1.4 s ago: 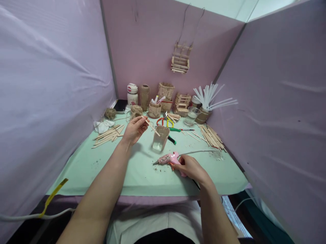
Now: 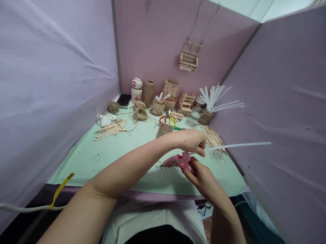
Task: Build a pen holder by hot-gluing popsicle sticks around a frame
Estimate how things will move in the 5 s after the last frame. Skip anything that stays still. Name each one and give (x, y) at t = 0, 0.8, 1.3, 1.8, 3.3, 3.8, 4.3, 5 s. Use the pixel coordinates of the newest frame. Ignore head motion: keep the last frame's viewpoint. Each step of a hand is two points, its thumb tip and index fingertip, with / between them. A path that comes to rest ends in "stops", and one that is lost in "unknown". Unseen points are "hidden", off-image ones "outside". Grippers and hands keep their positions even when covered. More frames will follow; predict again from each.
pink hot glue gun: (182, 162) (183, 151) (179, 149) (176, 152) (172, 151) stops
wooden popsicle stick: hidden hidden (148, 122) (154, 131) (146, 132) (146, 133) stops
left hand: (205, 157)/(198, 153) (170, 114)/(176, 118) (150, 122)/(152, 121) (155, 131)/(157, 131) (148, 122)/(147, 121) stops
right hand: (184, 167)/(187, 169) (179, 158)/(173, 154) (174, 154)/(167, 148) (173, 155)/(164, 150) (170, 156)/(168, 159) (171, 154)/(173, 160) stops

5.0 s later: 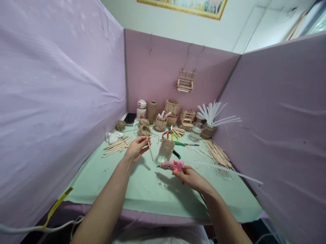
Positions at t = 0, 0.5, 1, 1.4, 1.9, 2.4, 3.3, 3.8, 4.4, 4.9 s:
pink hot glue gun: (175, 166) (173, 167) (172, 166) (173, 162) (176, 156) (175, 157) (175, 158) (176, 160) (176, 162) (175, 172)
wooden popsicle stick: (151, 150) (150, 152) (151, 153) (151, 152) (153, 157) (153, 158) (153, 156) (152, 154) stops
left hand: (149, 139)/(149, 139) (150, 141)/(150, 140) (149, 140)/(149, 140) (151, 141)/(150, 141) (153, 145)/(152, 145) (152, 146)/(153, 146) (152, 145)/(151, 145) (150, 144)/(150, 143) stops
right hand: (172, 172)/(175, 178) (170, 172)/(173, 178) (169, 171)/(171, 177) (170, 167)/(172, 175) (170, 161)/(169, 165) (170, 161)/(172, 169) (170, 163)/(174, 172) (170, 164)/(174, 173) (172, 168)/(176, 177) (174, 177)/(177, 181)

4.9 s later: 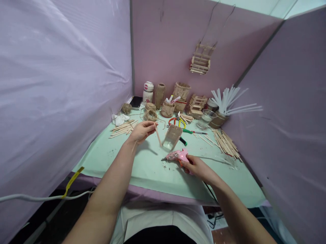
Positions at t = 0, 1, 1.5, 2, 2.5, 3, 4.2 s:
left hand: (157, 125)/(156, 124) (164, 131)/(164, 129) (164, 131)/(163, 129) (165, 132)/(164, 130) (164, 133)/(165, 129) (165, 133)/(164, 131) (163, 134)/(164, 133)
right hand: (179, 161)/(182, 165) (171, 139)/(179, 122) stops

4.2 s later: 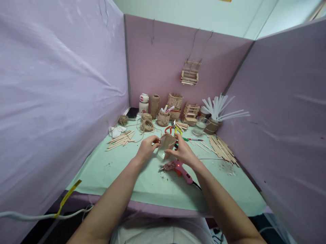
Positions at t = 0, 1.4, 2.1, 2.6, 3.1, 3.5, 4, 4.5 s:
left hand: (159, 143)/(160, 143) (158, 151)/(159, 147) (158, 154)/(159, 148) (159, 157)/(163, 144) (160, 145)/(162, 136) (161, 141)/(169, 144) (163, 142)/(167, 140) (163, 144)/(167, 138)

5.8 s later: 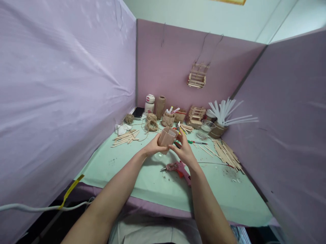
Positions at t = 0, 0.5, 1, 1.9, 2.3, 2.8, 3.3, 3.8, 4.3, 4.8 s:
left hand: (170, 148)/(168, 133) (167, 158)/(169, 137) (167, 156)/(167, 138) (168, 141)/(170, 138) (169, 143)/(171, 137) (167, 157)/(171, 144) (169, 155)/(170, 138) (167, 157)/(166, 146) (165, 156)/(166, 146) (165, 155)/(166, 146)
right hand: (169, 144)/(179, 128) (169, 152)/(179, 132) (169, 152)/(179, 133) (170, 142)/(171, 135) (168, 142)/(170, 135) (167, 145)/(177, 129) (166, 144)/(183, 128) (167, 144)/(169, 137) (166, 144)/(165, 145) (165, 143)/(166, 143)

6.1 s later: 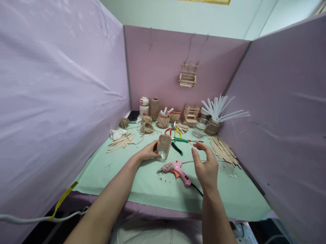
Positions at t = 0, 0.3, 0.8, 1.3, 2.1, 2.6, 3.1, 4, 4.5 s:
right hand: (194, 149)/(195, 144) (205, 151)/(205, 146) (205, 152)/(204, 148) (222, 152)/(222, 149) (232, 153)/(229, 153) (216, 146)/(219, 146) (216, 146)/(219, 144) (162, 153)/(160, 156) (174, 156)/(176, 157)

